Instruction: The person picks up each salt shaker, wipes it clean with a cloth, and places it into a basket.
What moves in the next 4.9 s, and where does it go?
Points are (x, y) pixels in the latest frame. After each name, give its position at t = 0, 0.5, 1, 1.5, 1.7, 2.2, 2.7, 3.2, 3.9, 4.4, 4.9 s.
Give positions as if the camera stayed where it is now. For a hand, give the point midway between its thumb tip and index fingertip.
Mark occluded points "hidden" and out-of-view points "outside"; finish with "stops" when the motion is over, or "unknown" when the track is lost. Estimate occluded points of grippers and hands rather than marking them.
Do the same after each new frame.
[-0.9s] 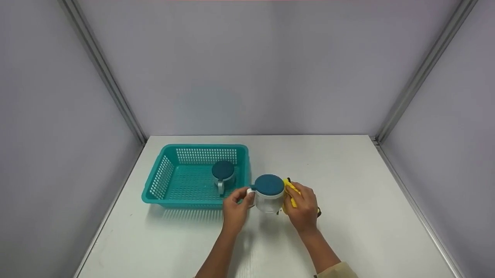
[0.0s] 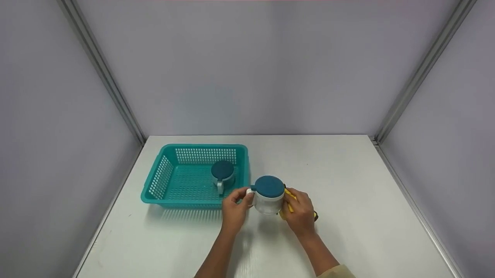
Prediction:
clear salt shaker with teal lid: (269, 195) (271, 197) (271, 196) (271, 198) (271, 198) (272, 198) (268, 197) (261, 188) stops
yellow cloth: (290, 202) (292, 196) (292, 198) (292, 199) (292, 198) (293, 196) (289, 199) (277, 206) (263, 213) (267, 211) (273, 212)
right hand: (282, 196) (289, 191) (291, 188) (289, 189) (290, 188) (290, 191) (286, 195) (271, 204) (254, 216) (259, 213) (268, 209)

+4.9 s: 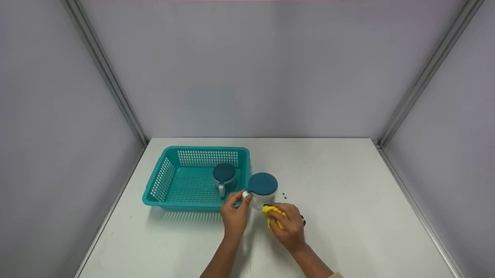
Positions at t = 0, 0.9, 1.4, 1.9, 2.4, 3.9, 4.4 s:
clear salt shaker with teal lid: (263, 191) (259, 191) (253, 190) (237, 185) (213, 180) (193, 182) (197, 178)
yellow cloth: (275, 215) (284, 203) (303, 197) (310, 206) stops
left hand: (248, 193) (243, 192) (236, 191) (220, 185) (195, 180) (179, 174) (185, 170)
right hand: (269, 213) (281, 198) (301, 193) (307, 201) stops

